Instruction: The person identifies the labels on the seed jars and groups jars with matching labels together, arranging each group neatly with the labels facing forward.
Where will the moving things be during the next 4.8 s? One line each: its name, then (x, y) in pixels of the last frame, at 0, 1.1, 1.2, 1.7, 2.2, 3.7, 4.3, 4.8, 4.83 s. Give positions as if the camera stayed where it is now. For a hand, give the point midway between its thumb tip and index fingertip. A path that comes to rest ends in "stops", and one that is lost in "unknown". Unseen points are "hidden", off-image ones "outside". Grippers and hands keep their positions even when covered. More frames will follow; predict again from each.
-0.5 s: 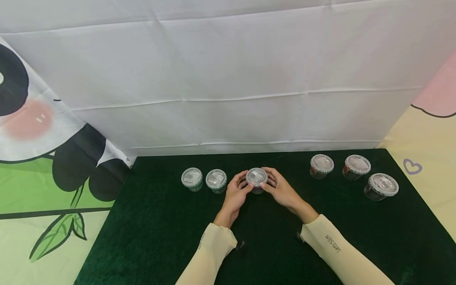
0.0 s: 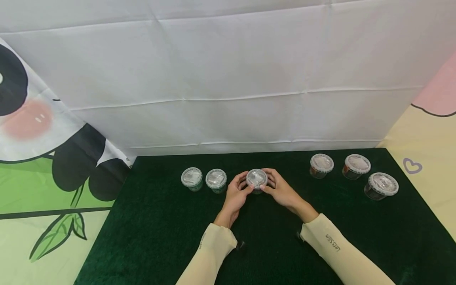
left hand: (245, 177) (242, 174) (242, 172) (248, 169) (263, 172) (287, 179) (291, 177) (300, 177) (300, 177)
right hand: (255, 177) (263, 172) (266, 172) (281, 170) (296, 171) (328, 173) (328, 170) stops

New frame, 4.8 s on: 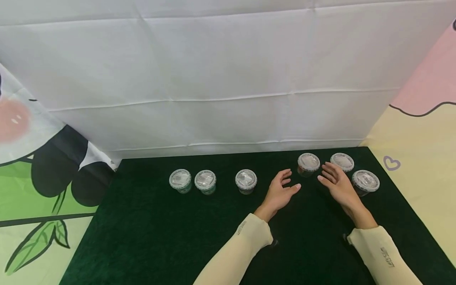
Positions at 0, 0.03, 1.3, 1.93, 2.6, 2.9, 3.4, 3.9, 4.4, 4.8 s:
clear lidded seed jar with red label: (308, 165) (308, 165) (308, 165) (308, 164) (311, 166) (311, 168) (309, 170) (304, 174) (300, 178) (293, 183)
left hand: (288, 176) (288, 176) (295, 168) (296, 165) (299, 168) (299, 171) (295, 172) (290, 172) (286, 176) (279, 180)
right hand: (315, 168) (315, 167) (311, 164) (310, 163) (309, 164) (309, 165) (307, 168) (303, 170) (300, 174) (292, 178)

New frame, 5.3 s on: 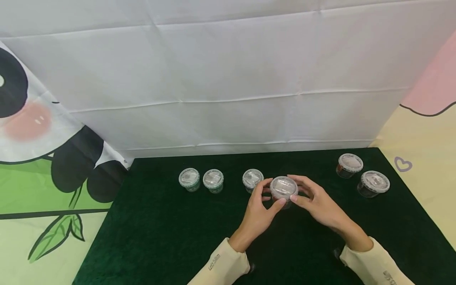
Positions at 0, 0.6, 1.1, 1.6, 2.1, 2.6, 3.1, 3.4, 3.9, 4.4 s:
clear lidded seed jar with red label: (284, 191) (267, 199) (258, 203) (255, 204) (258, 206) (259, 206) (260, 209) stops
left hand: (272, 188) (256, 193) (249, 195) (244, 195) (247, 196) (246, 196) (248, 199) stops
right hand: (283, 185) (266, 192) (258, 195) (255, 194) (256, 194) (258, 194) (258, 196) stops

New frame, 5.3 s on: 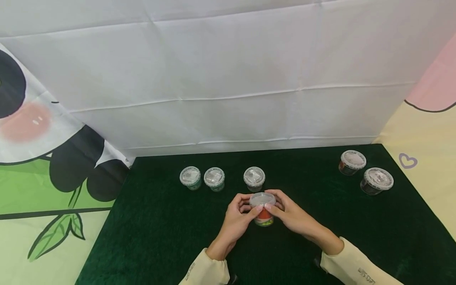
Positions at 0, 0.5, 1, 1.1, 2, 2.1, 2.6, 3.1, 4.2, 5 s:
clear lidded seed jar with red label: (263, 209) (262, 209) (261, 209) (261, 209) (259, 209) (259, 209) (259, 210) (257, 210) (238, 213) (207, 219)
left hand: (251, 199) (250, 198) (249, 198) (248, 198) (247, 198) (247, 198) (247, 199) (245, 199) (226, 202) (194, 209)
right hand: (258, 196) (258, 197) (257, 197) (257, 197) (256, 197) (256, 196) (257, 197) (255, 198) (236, 200) (204, 209)

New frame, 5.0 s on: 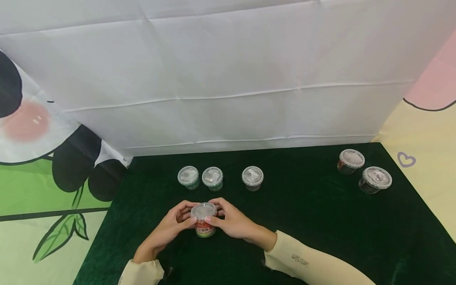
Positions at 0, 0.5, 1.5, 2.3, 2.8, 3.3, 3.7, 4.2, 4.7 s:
clear lidded seed jar with red label: (204, 219) (190, 222) (178, 225) stops
left hand: (192, 209) (178, 215) (167, 222) (166, 223) (165, 216) (172, 211) (186, 210) (205, 213) (226, 211)
right hand: (202, 209) (188, 214) (176, 224) (175, 225) (184, 220) (200, 209) (219, 200) (240, 197) (260, 192)

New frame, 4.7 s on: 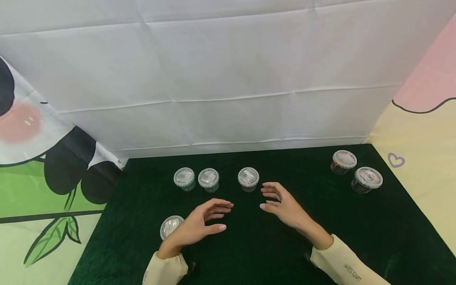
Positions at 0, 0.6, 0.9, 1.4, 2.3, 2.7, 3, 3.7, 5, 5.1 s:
left hand: (222, 212) (241, 211) (247, 209) (259, 204) (282, 202) (291, 200) (295, 199) (308, 193) (326, 185) (328, 184)
right hand: (256, 193) (277, 190) (285, 189) (302, 187) (330, 183) (343, 183) (354, 183) (373, 181) stops

